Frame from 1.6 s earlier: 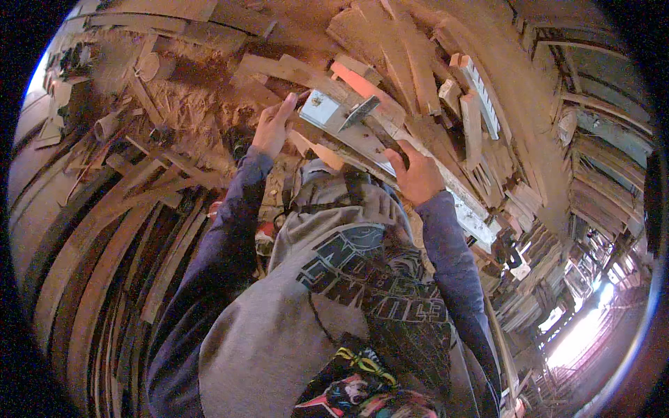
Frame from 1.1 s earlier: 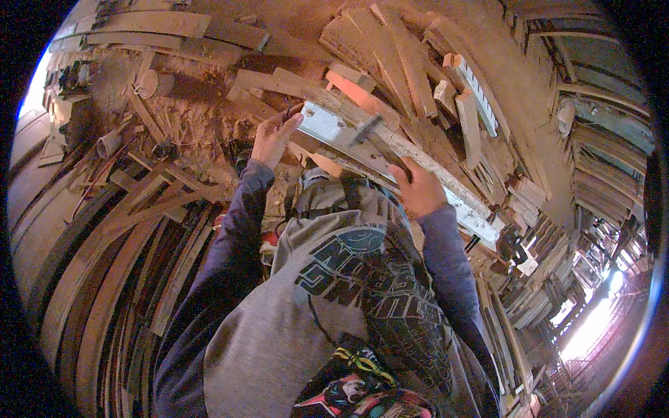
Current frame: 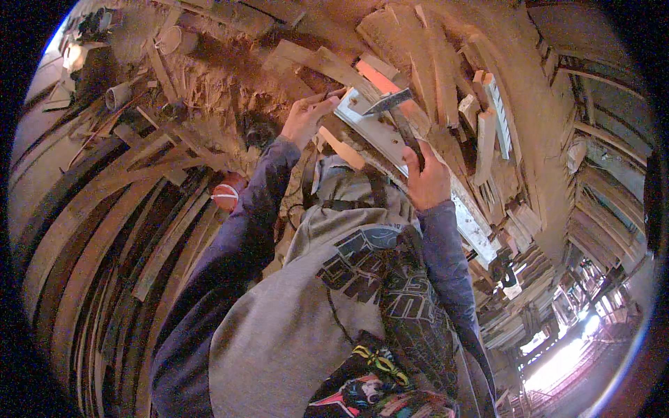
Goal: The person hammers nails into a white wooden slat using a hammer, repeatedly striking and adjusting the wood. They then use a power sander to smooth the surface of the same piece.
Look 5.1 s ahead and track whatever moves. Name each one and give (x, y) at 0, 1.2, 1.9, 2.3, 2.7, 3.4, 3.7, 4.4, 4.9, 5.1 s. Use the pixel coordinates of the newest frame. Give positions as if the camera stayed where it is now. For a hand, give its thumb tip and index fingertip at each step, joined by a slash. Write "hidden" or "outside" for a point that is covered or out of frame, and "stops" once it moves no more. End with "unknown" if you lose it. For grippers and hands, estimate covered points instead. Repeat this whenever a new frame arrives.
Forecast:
white slotted wooden slat: (416, 167) (417, 185) (432, 192) (437, 185) (378, 151) (413, 164) (438, 172) (410, 163) (390, 148) (422, 173)
hammer: (401, 123) (465, 258) (496, 259) (503, 260) (483, 251) (458, 186) (384, 111) (446, 213) (492, 242) (502, 226)
thin dark nail punch: (328, 96) hidden hidden hidden hidden (288, 89) hidden hidden hidden hidden
left hand: (330, 97)/(339, 95) (316, 82)/(313, 77) (287, 47)/(273, 29) (256, 28)/(245, 13) (257, 72)/(251, 59) (301, 96)/(298, 84) (300, 83)/(298, 81) (313, 73)/(304, 57) (278, 53)/(280, 36) (281, 49)/(275, 32)
right hand: (405, 147)/(417, 139) (456, 261)/(457, 265) (493, 254)/(484, 255) (499, 254)/(493, 255) (475, 253)/(474, 255) (460, 199)/(461, 190) (386, 126)/(393, 111) (449, 228)/(452, 223) (487, 245)/(480, 249) (499, 226)/(488, 229)

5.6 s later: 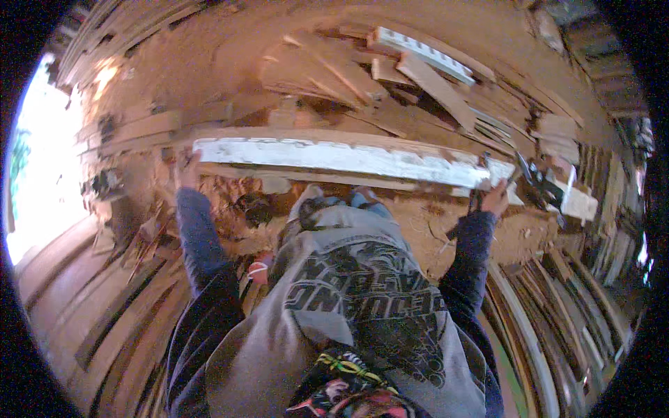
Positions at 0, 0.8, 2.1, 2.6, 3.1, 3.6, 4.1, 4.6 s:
white slotted wooden slat: (343, 159) (331, 158) (345, 161) (350, 164) (356, 166) (374, 164) (385, 147) (402, 151)
hammer: (487, 183) (491, 184) (253, 162) (384, 185) (499, 198) (476, 183) (507, 213) (510, 217)
black metal pincers: (480, 180) (480, 180) (480, 180) (480, 180) (480, 180) (478, 174) (509, 197) (509, 199)
thin dark nail punch: hidden hidden hidden hidden hidden hidden (331, 138) (355, 146)
left hand: (197, 153)/(193, 149) (205, 156)/(202, 155) (206, 153)/(205, 149) (201, 145)/(194, 148) (236, 165)/(213, 159) (325, 177)/(323, 141) (335, 161)/(330, 127) (369, 184)/(368, 165)
right hand: (504, 179)/(494, 183) (495, 195)/(488, 196) (258, 168)/(274, 170) (391, 197)/(399, 193) (501, 211)/(503, 210) (461, 193)/(475, 196) (494, 211)/(495, 212) (496, 213)/(499, 216)

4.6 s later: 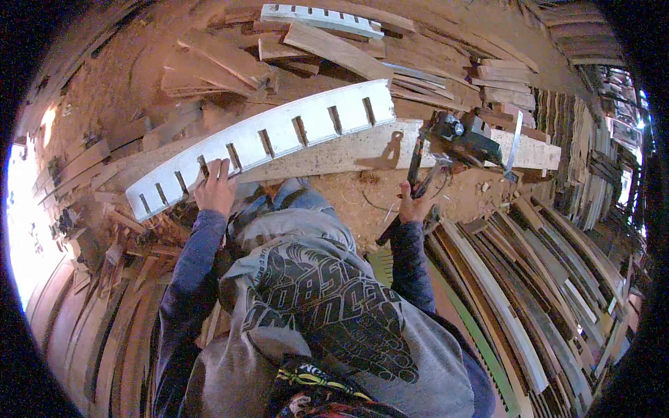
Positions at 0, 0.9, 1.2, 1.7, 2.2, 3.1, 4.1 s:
white slotted wooden slat: (261, 136) (263, 146) (256, 149) (257, 148) (257, 148) (235, 158) (192, 185)
hammer: (426, 183) (390, 136) (394, 170) (332, 148) (371, 142) (277, 151) (173, 175)
black metal pincers: (416, 162) (407, 140) (406, 143) (402, 155) stops
thin dark nail punch: (199, 150) (244, 150) (246, 148) (246, 147) (246, 148) (149, 215) (140, 220)
left hand: (232, 181)/(224, 161) (246, 173)/(240, 128) (248, 173)/(240, 128) (252, 174)/(242, 127) (250, 173)/(241, 130) (154, 205)/(141, 203) (144, 217)/(145, 216)
right hand: (405, 181)/(412, 183) (383, 154)/(395, 150) (382, 178)/(392, 172) (334, 172)/(344, 159) (365, 166)/(375, 159) (288, 175)/(298, 158) (180, 197)/(192, 176)

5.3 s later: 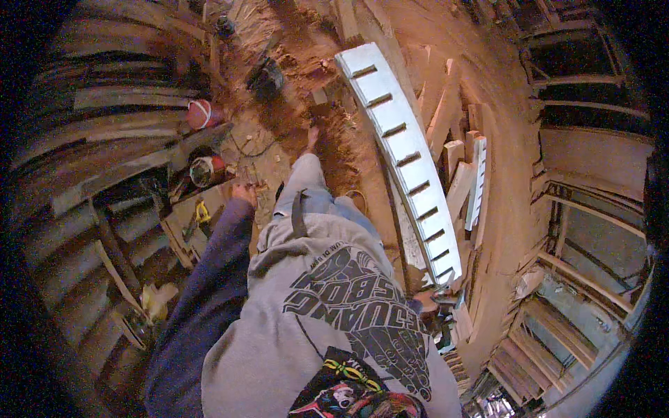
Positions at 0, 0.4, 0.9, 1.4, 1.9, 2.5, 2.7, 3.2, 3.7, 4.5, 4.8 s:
hammer: (441, 298) (439, 287) (439, 300) (313, 233) (248, 265) (240, 260) (239, 254) (232, 246) hidden hidden hidden
black metal pincers: hidden hidden (427, 293) (300, 242) (257, 270) (253, 260) (250, 253) (244, 246) hidden hidden hidden
left hand: (251, 186)/(245, 184) (248, 219)/(245, 220) (245, 211)/(248, 212) (283, 238)/(302, 245) (242, 251)/(249, 248) (233, 253)/(237, 252) (229, 246)/(232, 246) (229, 242)/(231, 242) (265, 262)/(267, 262) (270, 224)/(269, 218) (340, 263)/(342, 255)
right hand: (437, 288)/(435, 297) (430, 276)/(429, 290) (436, 287)/(435, 294) (309, 257)/(320, 244) (274, 285)/(275, 271) (349, 278)/(357, 259) (354, 281)/(363, 258) (354, 280)/(362, 261) (275, 277)/(276, 264) outside outside

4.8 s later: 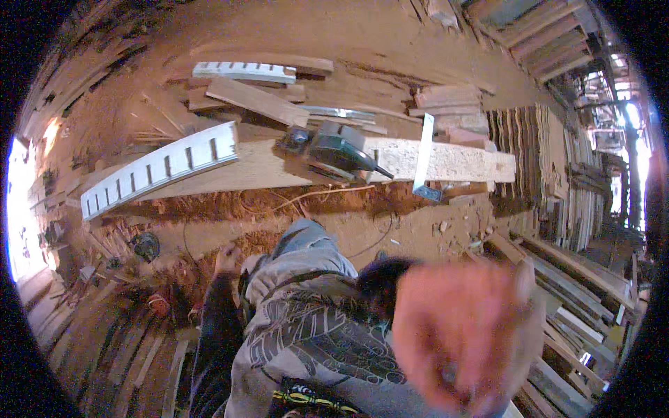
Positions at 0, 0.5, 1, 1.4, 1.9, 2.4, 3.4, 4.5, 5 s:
green electric planer: (332, 150) (329, 146) (336, 155) (280, 200) (283, 203) (285, 206) (286, 205) (295, 197) (296, 204)
small white wax piece: hidden hidden hidden (304, 181) (286, 210) (287, 170) hidden (297, 149) (291, 159)
left hand: (239, 253)/(237, 247) (358, 157)/(353, 161) (323, 148)/(332, 150) (254, 213)/(272, 207) (270, 221)/(282, 218) (272, 221)/(284, 218) (270, 221)/(284, 217) (280, 223)/(285, 223) (277, 224)/(285, 222)
right hand: (483, 368)/(473, 355) (374, 157)/(384, 161) (393, 145)/(392, 148) (314, 190)/(310, 182) (296, 200)/(288, 197) (292, 179)/(286, 175) (307, 192)/(301, 189) (299, 152)/(300, 148) (298, 160)/(299, 157)

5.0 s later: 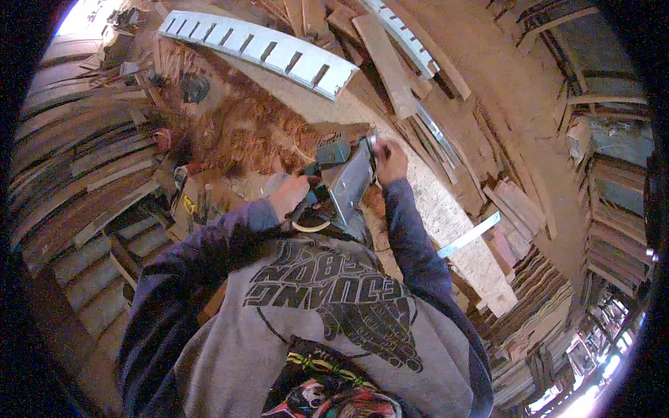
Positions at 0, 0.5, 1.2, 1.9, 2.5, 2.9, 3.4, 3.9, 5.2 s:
white slotted wooden slat: (257, 46) (257, 46) (257, 46) (224, 39) (215, 40) (204, 48) (189, 56) (205, 86) (222, 97)
green electric planer: (343, 180) (395, 168) (393, 163) hidden hidden hidden hidden (378, 143) (378, 143)
left hand: (313, 180)/(320, 184) (406, 168)/(403, 168) (418, 195)/(416, 187) (268, 131)/(266, 121) (260, 119)/(265, 113) (238, 99)/(260, 92) (196, 104)/(218, 99) (152, 130)/(158, 109) (202, 155)/(226, 133)
right hand: (377, 147)/(381, 145) (444, 220)/(451, 221) (471, 212)/(480, 218) (332, 90)/(346, 58) (308, 104)/(318, 71) (326, 74)/(304, 81) (294, 68)/(256, 95) (426, 112)/(416, 110) (482, 149)/(496, 144)

